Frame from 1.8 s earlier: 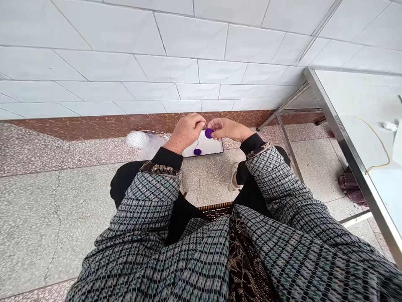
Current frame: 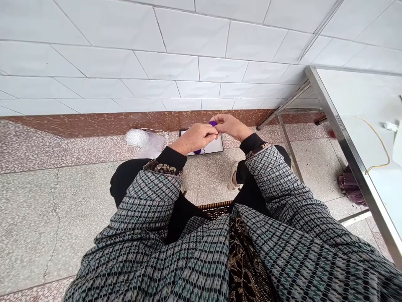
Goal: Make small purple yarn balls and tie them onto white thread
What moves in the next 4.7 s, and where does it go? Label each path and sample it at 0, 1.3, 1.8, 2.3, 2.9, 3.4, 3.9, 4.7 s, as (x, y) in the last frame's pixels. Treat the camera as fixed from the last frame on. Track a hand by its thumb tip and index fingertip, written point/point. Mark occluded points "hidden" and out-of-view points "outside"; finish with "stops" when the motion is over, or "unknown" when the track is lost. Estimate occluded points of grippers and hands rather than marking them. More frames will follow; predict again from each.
larger purple yarn ball: (213, 124) (214, 117) (216, 111) (210, 129) (213, 119) (209, 127) (215, 115) (215, 117)
left hand: (215, 136)/(215, 142) (213, 136)/(213, 141) (209, 130)/(211, 135) (204, 124)/(205, 129) (213, 133)/(214, 138) (205, 121)/(207, 126) (213, 129)/(211, 135) (214, 132)/(211, 136)
right hand: (213, 131)/(210, 124) (211, 120)/(215, 114) (208, 114)/(214, 112) (212, 134)/(210, 127) (209, 121)/(215, 118) (207, 128)/(210, 125) (208, 115)/(214, 115) (209, 118)/(217, 116)

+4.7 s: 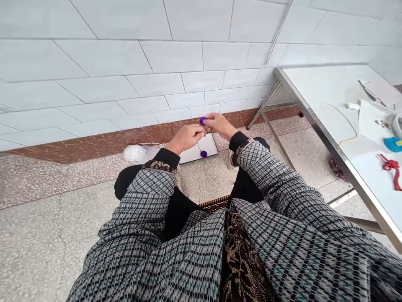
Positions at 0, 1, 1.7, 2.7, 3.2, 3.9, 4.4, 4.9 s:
larger purple yarn ball: (203, 121) (194, 111) (196, 125) (203, 113) (200, 118) (198, 127) (199, 115) (197, 120)
left hand: (204, 134)/(202, 138) (193, 126)/(193, 132) (188, 122)/(191, 126) (205, 132)/(206, 138) (197, 127)/(199, 131) (193, 123)/(194, 128) (197, 127)/(199, 131) (192, 124)/(194, 129)
right hand: (198, 123)/(204, 120) (192, 112)/(193, 107) (196, 128)/(195, 122) (200, 116)/(201, 112) (198, 121)/(199, 117) (198, 132)/(196, 125) (196, 119)/(198, 114) (195, 124)/(196, 119)

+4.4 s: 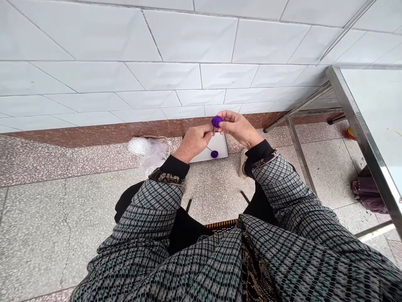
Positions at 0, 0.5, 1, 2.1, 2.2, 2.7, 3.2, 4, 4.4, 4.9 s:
larger purple yarn ball: (217, 122) (214, 128) (217, 128) (218, 120) (220, 117) (214, 129) (217, 132) (219, 124) (213, 136) (218, 132)
left hand: (212, 133)/(214, 137) (206, 129)/(208, 134) (215, 139)/(214, 145) (212, 134)/(214, 139) (217, 140)/(216, 145) (208, 130)/(208, 135) (209, 131)/(211, 135) (216, 137)/(216, 142) (206, 128)/(208, 131) (213, 134)/(214, 139)
right hand: (213, 126)/(215, 120) (212, 134)/(213, 126) (217, 133)/(217, 126) (214, 124)/(218, 119) (214, 122)/(220, 117) (213, 135)/(215, 127) (213, 138)/(214, 131) (214, 126)/(218, 123) (211, 139)/(211, 134) (217, 137)/(218, 131)

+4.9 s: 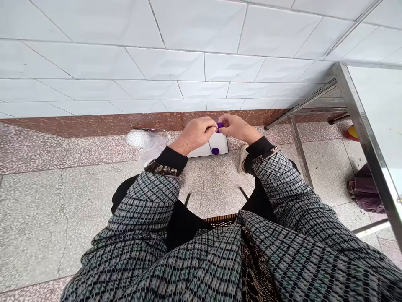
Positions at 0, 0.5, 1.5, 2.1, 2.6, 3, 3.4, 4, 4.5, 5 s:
larger purple yarn ball: (220, 127) (221, 116) (214, 134) (220, 122) (215, 122) (219, 127) (218, 115) (214, 128) (220, 124) (220, 112)
left hand: (214, 128)/(215, 133) (218, 135)/(219, 141) (208, 124)/(210, 128) (213, 128)/(216, 132) (208, 123)/(211, 127) (211, 127)/(214, 131) (212, 125)/(213, 130) (206, 121)/(209, 125) (213, 129)/(215, 133) (217, 131)/(218, 137)
right hand: (219, 132)/(219, 126) (216, 119)/(223, 115) (214, 138)/(212, 132) (214, 127)/(219, 120) (211, 126)/(214, 119) (218, 133)/(216, 125) (213, 120)/(216, 111) (210, 131)/(212, 126) (215, 127)/(219, 122) (214, 112)/(220, 108)

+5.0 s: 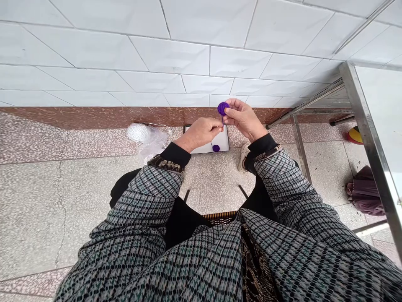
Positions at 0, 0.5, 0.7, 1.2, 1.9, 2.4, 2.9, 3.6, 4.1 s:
larger purple yarn ball: (223, 108) (217, 125) (217, 123) (223, 119) (219, 118) (220, 124) (221, 111) (223, 111) (215, 133)
left hand: (219, 128)/(220, 134) (210, 117)/(213, 121) (212, 116)/(214, 120) (217, 128)/(218, 132) (214, 118)/(213, 123) (213, 120)/(214, 123) (219, 119)/(219, 125) (211, 123)/(213, 129) (202, 123)/(205, 129)
right hand: (217, 108)/(223, 104) (212, 128)/(214, 122) (212, 125)/(214, 119) (216, 122)/(221, 118) (215, 120)/(217, 111) (214, 125)/(217, 123) (216, 113)/(220, 108) (217, 111)/(219, 107) (212, 137)/(211, 130)

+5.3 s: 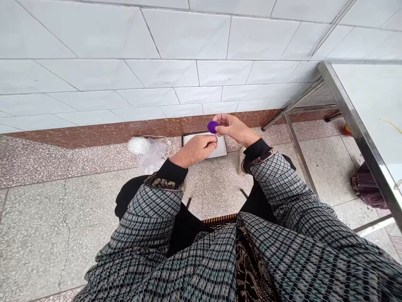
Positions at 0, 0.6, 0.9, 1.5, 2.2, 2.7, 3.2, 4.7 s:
larger purple yarn ball: (213, 127) (213, 126) (213, 143) (214, 136) (214, 128) (214, 129) (215, 130) (217, 126)
left hand: (215, 144)/(212, 150) (210, 143)/(209, 149) (202, 137)/(203, 142) (209, 142)/(208, 148) (210, 142)/(209, 148) (209, 138)/(209, 143) (209, 139)/(206, 144) (214, 141)/(214, 147)
right hand: (211, 130)/(213, 124) (209, 128)/(212, 123) (213, 149)/(209, 141) (214, 141)/(209, 137) (212, 133)/(214, 125) (214, 134)/(214, 124) (216, 135)/(214, 126) (215, 130)/(216, 122)

